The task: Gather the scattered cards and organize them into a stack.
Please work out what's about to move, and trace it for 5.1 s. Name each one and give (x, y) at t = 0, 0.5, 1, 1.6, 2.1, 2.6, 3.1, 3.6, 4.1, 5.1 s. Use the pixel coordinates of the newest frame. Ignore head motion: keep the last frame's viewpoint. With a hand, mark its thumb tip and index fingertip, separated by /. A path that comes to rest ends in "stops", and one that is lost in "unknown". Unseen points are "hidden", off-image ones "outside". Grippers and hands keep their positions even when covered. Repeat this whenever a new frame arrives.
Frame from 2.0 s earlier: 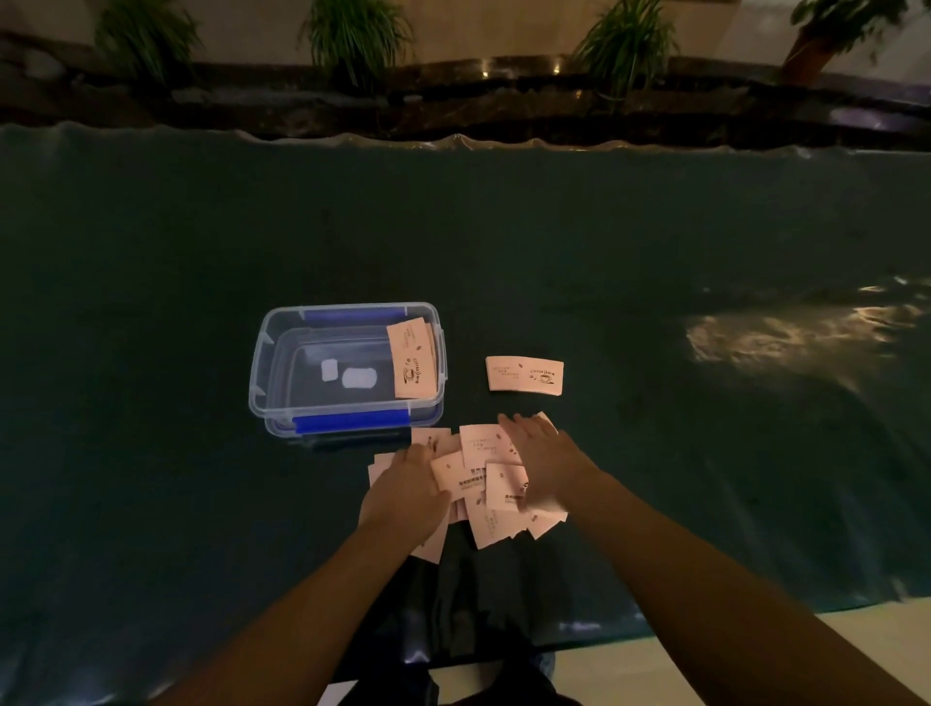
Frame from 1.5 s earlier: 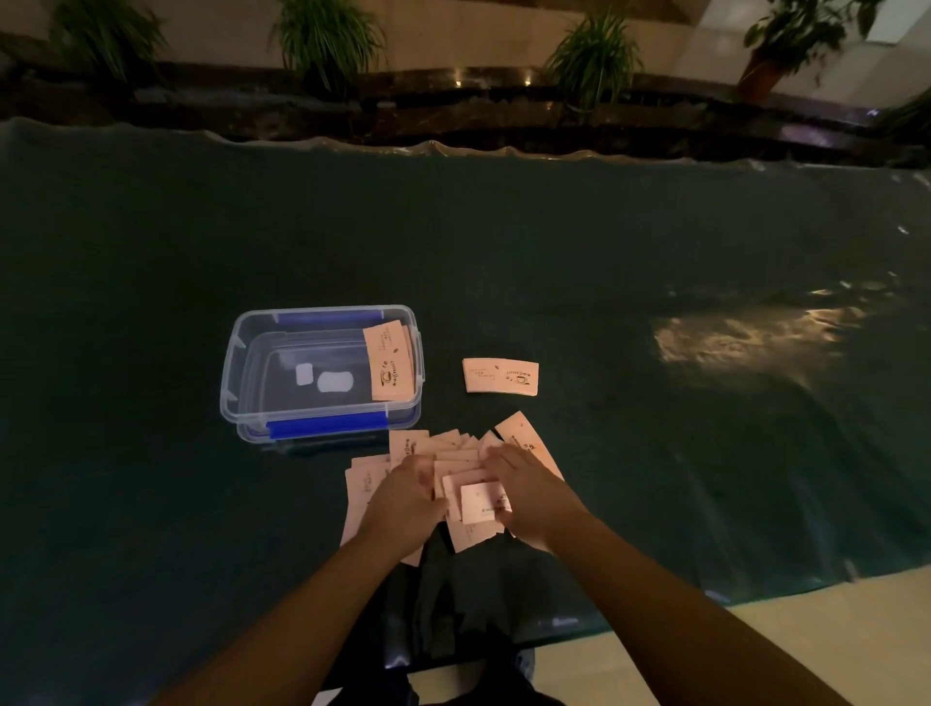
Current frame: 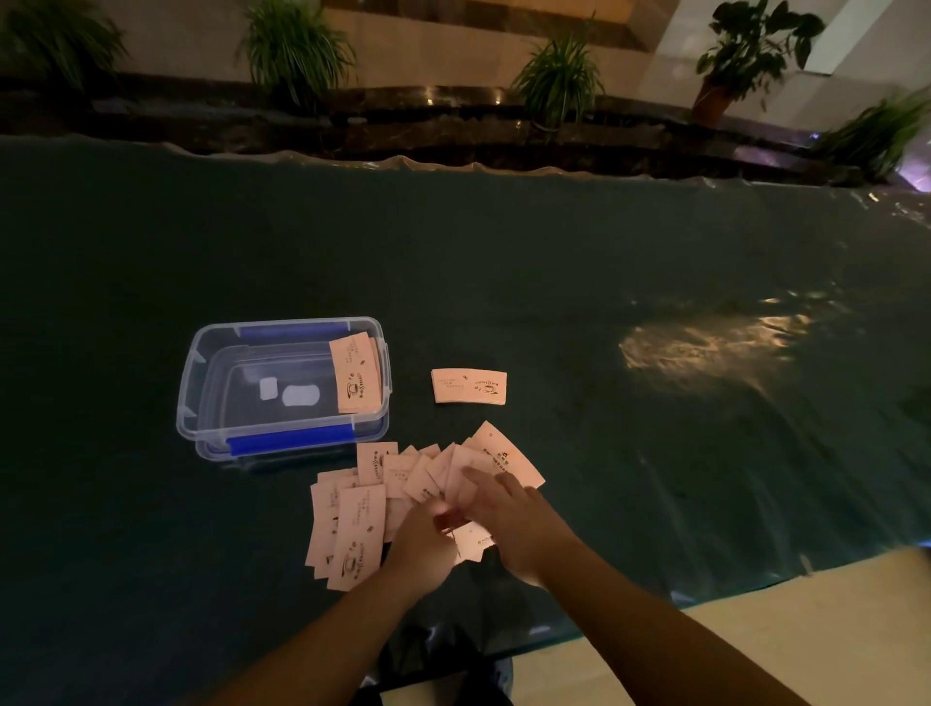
bunch of pink paper cards: (454, 488) (448, 496) (464, 491) (492, 479) (470, 486) (471, 482) (493, 485) (480, 484) (433, 492) (461, 499)
left hand: (445, 538)/(461, 514) (455, 550)/(447, 513) (452, 538)/(443, 518) (480, 515)/(461, 497) (435, 473)/(436, 488) (487, 509)/(468, 495) (509, 516)/(479, 475) (457, 527)/(446, 517) (436, 529)/(432, 506) (369, 549)/(329, 506)

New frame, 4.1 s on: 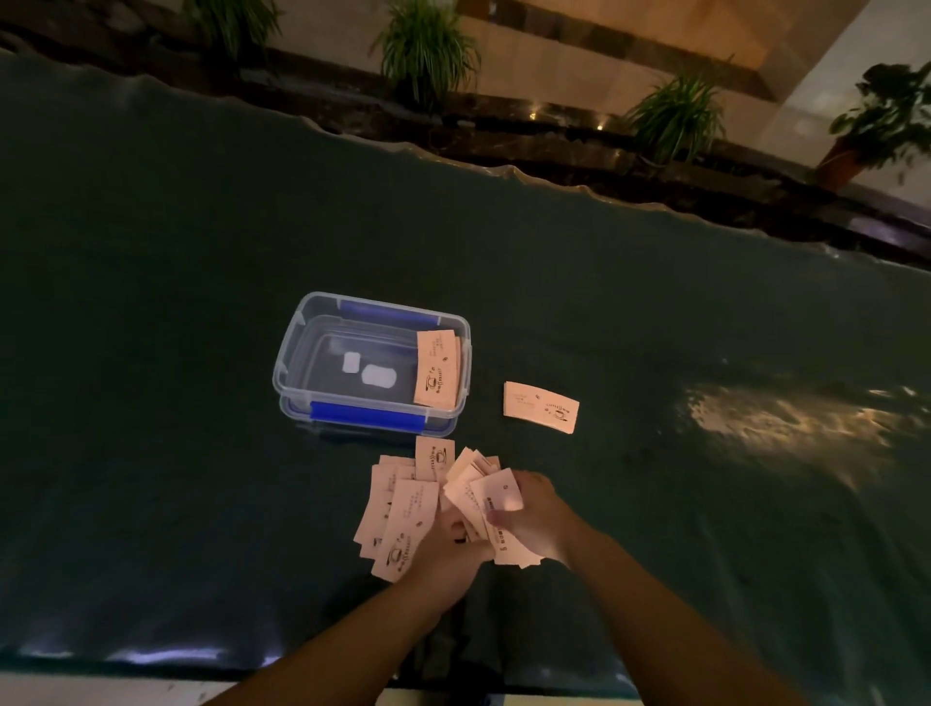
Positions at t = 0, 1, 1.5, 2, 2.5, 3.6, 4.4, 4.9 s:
bunch of pink paper cards: (489, 504) (514, 519) (536, 521) (543, 530) (521, 509) (515, 526) (469, 511) (510, 516)
left hand: (489, 542)/(486, 518) (416, 543)/(386, 490) (421, 532)/(405, 485) (480, 501)/(485, 493) (497, 506)/(497, 501) (454, 528)/(442, 472) (430, 509)/(437, 459) (430, 497)/(433, 472)
right hand: (486, 510)/(500, 472) (507, 523)/(507, 506) (533, 524)/(532, 506) (544, 534)/(541, 517) (517, 508)/(519, 491) (503, 533)/(516, 499) (514, 543)/(466, 482) (507, 550)/(503, 494)

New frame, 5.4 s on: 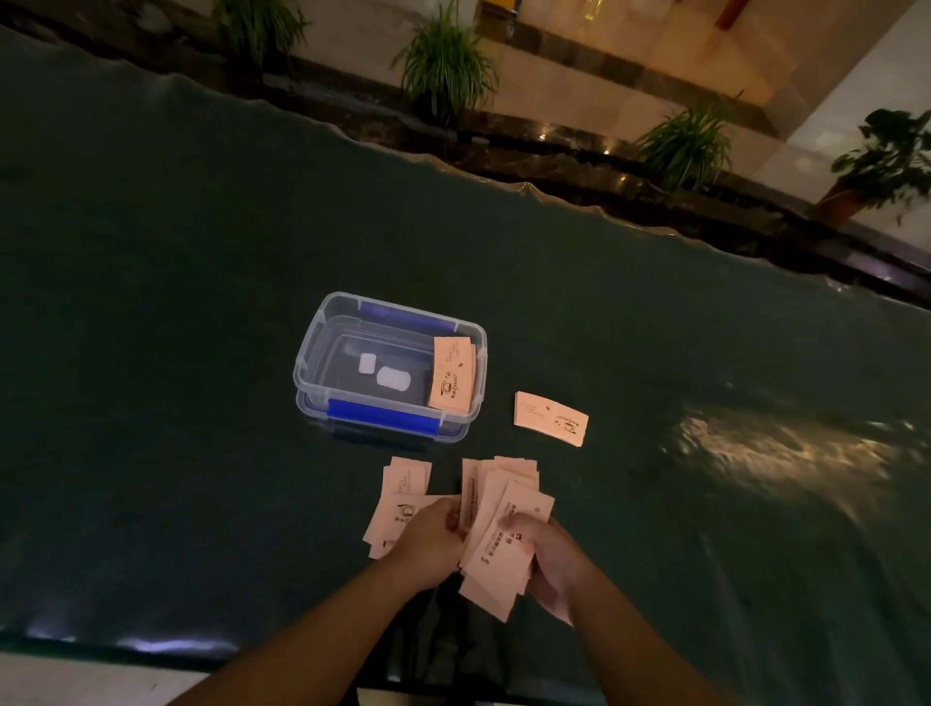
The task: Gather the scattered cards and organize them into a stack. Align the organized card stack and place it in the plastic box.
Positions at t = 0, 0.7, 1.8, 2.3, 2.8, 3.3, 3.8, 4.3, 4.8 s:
bunch of pink paper cards: (502, 533) (464, 532) (421, 509) (469, 465) (572, 428) (562, 417) (557, 420) (559, 448) (558, 433)
left hand: (490, 532)/(493, 521) (416, 536)/(397, 491) (428, 481)/(420, 474) (469, 439)/(472, 427) (583, 435)/(574, 424) (581, 404)/(530, 425) (563, 404)/(522, 405) (569, 427)/(522, 419) (593, 425)/(562, 417)
right hand: (498, 533)/(495, 515) (464, 520)/(465, 511) (435, 507)/(424, 487) (496, 455)/(501, 436) (591, 445)/(601, 438) (580, 408)/(586, 415) (578, 410)/(585, 409) (579, 439)/(573, 438) (577, 447)/(571, 434)

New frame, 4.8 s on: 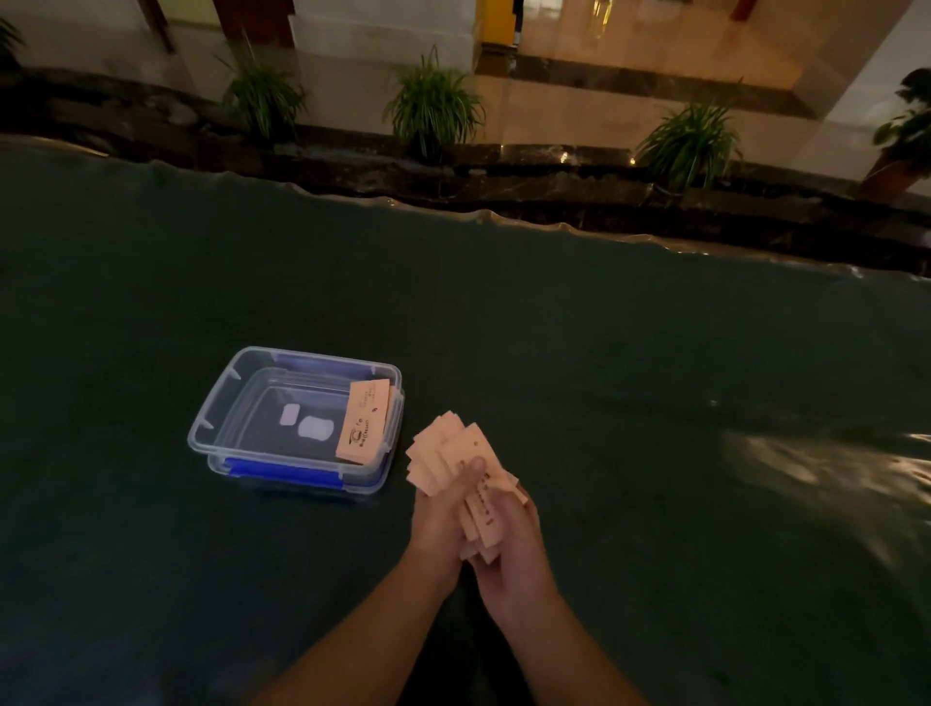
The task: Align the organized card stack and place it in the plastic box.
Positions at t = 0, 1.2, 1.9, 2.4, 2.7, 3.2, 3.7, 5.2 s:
bunch of pink paper cards: (463, 480) (443, 535) (443, 538) (440, 524) (440, 539) (436, 559) (438, 555) (322, 406)
left hand: (487, 472)/(472, 460) (462, 589)/(435, 491) (451, 603)/(437, 502) (443, 583)/(434, 498) (417, 604)/(407, 507) (417, 617)/(389, 501) (424, 600)/(401, 507) (298, 428)/(323, 377)
right hand: (483, 495)/(487, 479) (432, 597)/(456, 491) (418, 609)/(447, 507) (439, 597)/(464, 513) (449, 607)/(479, 504) (441, 602)/(483, 504) (453, 596)/(480, 516) (311, 476)/(356, 419)

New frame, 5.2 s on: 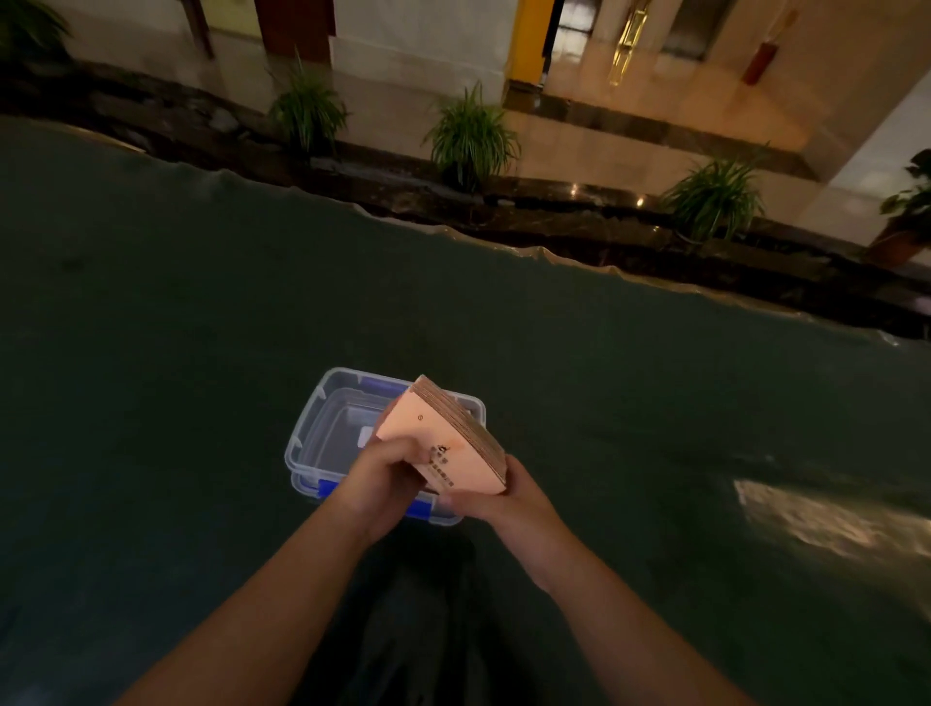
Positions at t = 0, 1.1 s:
bunch of pink paper cards: (442, 440) (382, 432)
left hand: (428, 461)/(438, 409) (387, 409)/(388, 424)
right hand: (438, 510)/(468, 454) (371, 437)/(374, 448)

